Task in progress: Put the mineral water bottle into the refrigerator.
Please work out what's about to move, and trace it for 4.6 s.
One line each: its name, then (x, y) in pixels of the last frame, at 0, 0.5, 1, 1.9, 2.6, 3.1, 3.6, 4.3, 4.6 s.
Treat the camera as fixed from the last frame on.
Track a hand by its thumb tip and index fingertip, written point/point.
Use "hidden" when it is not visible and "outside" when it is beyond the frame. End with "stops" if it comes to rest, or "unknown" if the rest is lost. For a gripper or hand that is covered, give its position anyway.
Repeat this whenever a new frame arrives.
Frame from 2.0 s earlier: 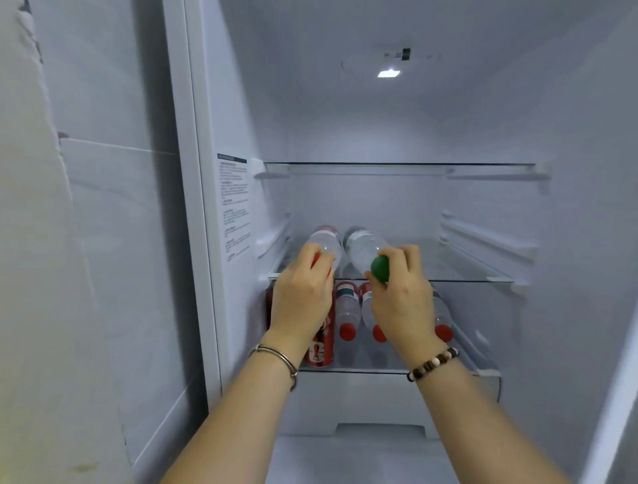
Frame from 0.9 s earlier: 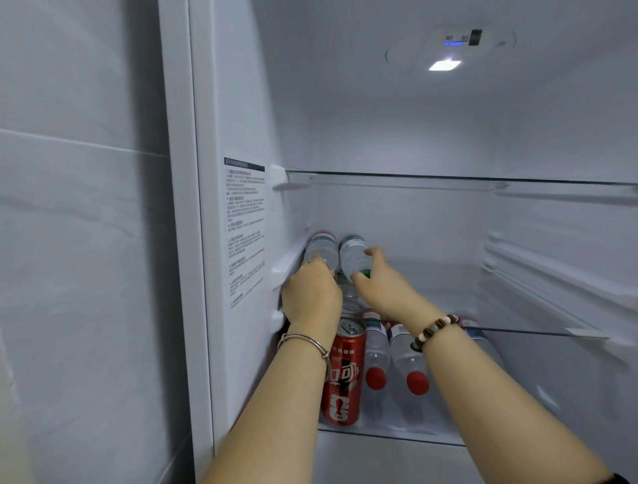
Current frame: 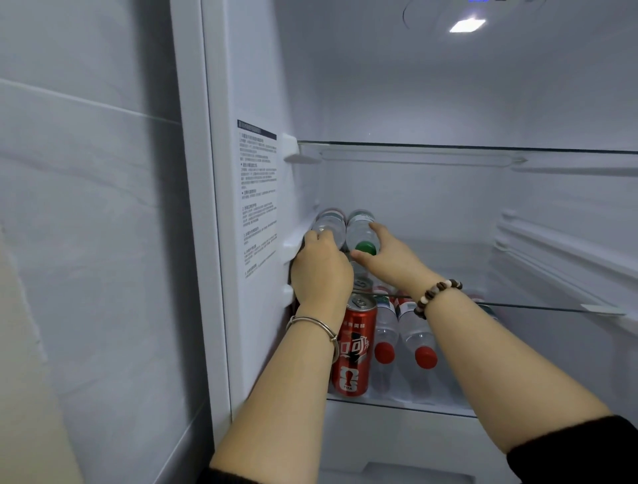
left hand: (333, 244)/(330, 234) (367, 297)/(361, 269) outside/(472, 425) unknown
right hand: (350, 249)/(371, 217) (406, 290)/(424, 258) outside/(543, 469) unknown

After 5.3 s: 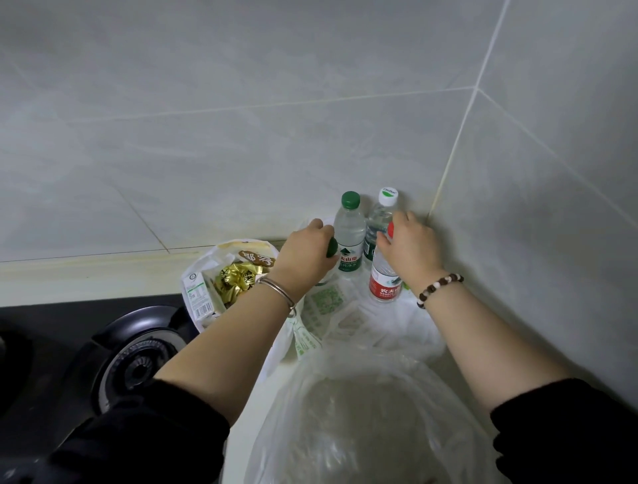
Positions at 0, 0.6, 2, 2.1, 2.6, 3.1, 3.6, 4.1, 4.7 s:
green-capped water bottle: (327, 257) (312, 285) hidden hidden hidden hidden hidden hidden hidden
red-capped water bottle: (387, 267) (385, 285) hidden hidden hidden hidden hidden hidden hidden
left hand: (337, 249)/(326, 239) (307, 261)/(294, 254) unknown
right hand: (382, 229)/(397, 224) (368, 234)/(381, 235) unknown

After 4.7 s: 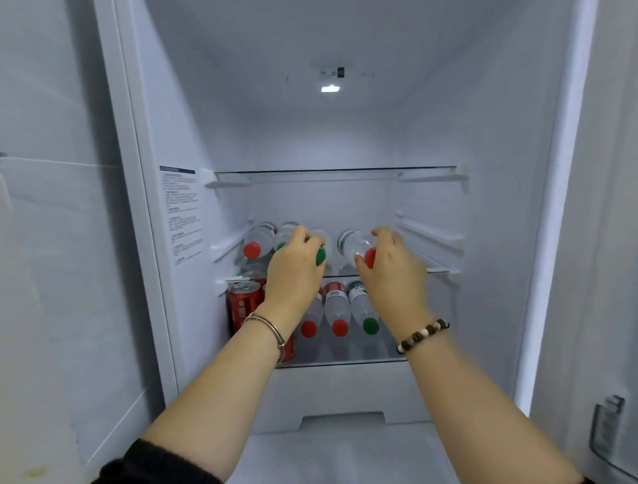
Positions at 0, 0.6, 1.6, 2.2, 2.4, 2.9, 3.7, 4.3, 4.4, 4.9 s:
green-capped water bottle: (320, 247) (312, 233) (308, 233) (305, 232) (301, 233) (300, 244) hidden hidden hidden hidden
red-capped water bottle: (357, 247) (338, 240) (332, 234) (328, 231) (327, 234) (324, 243) hidden hidden hidden hidden
left hand: (320, 259)/(319, 247) (330, 252)/(332, 230) (319, 244)/(313, 226) (319, 244)/(311, 232) (313, 246)/(308, 244) (361, 334)/(369, 315) outside unknown
right hand: (358, 252)/(373, 237) (341, 251)/(355, 238) (337, 242)/(342, 228) (338, 239)/(346, 230) (338, 240)/(349, 235) (397, 346)/(414, 324) unknown

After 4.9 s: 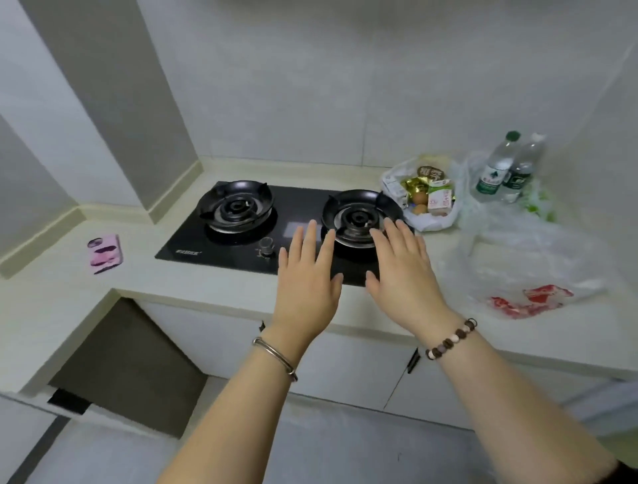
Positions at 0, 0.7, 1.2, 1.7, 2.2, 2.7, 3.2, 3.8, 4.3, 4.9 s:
green-capped water bottle: (496, 167) (496, 167) (496, 167) (499, 172) (499, 174) (496, 158) (421, 155) outside hidden hidden
white-capped water bottle: (521, 169) (521, 169) (521, 169) (520, 174) (520, 176) (518, 154) (443, 142) (208, 453) hidden hidden
left hand: (338, 273)/(329, 230) (492, 184)/(493, 154) (516, 151)/(521, 124) (513, 148)/(519, 134) (511, 155)/(514, 151) (506, 133)/(510, 128) (436, 126)/(438, 118) outside unknown
right hand: (365, 267)/(374, 222) (517, 183)/(530, 153) (540, 149)/(550, 129) (530, 149)/(533, 139) (537, 152)/(537, 149) (543, 125)/(537, 120) (473, 115)/(466, 107) (206, 432)/(180, 438) unknown

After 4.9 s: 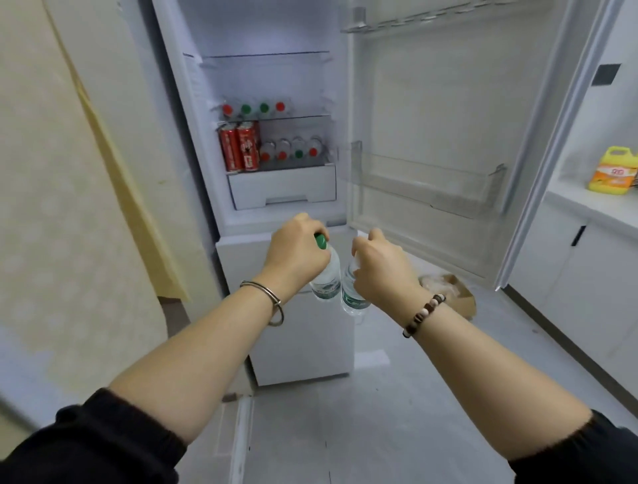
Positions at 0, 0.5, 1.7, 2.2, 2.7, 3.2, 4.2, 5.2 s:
green-capped water bottle: (325, 272) (282, 193) (287, 89) (298, 102) stops
white-capped water bottle: (354, 284) (305, 194) (301, 93) (306, 96) (309, 101) stops
left hand: (321, 244)/(327, 241) (273, 179)/(271, 171) (279, 86)/(275, 80) (291, 107)/(288, 100) (295, 107)/(296, 97) stops
right hand: (370, 267)/(363, 256) (319, 188)/(315, 181) (305, 98)/(300, 89) (304, 100)/(304, 92) (306, 102)/(310, 93) (304, 105)/(308, 96) (310, 101)/(314, 90) (310, 101)/(313, 94)

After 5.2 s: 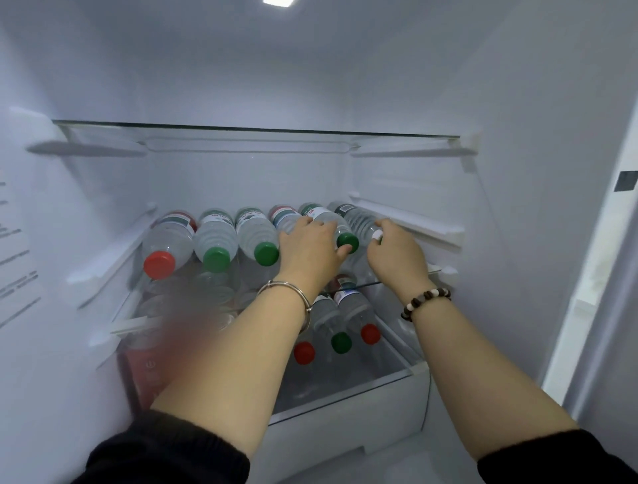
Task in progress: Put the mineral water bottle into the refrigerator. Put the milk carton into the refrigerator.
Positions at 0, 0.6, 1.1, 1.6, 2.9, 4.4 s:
left hand: (347, 239)/(332, 222) (354, 279)/(346, 272) (416, 457)/(410, 404) outside unknown
right hand: (378, 235)/(376, 219) (389, 277)/(399, 251) (456, 458)/(477, 419) outside unknown

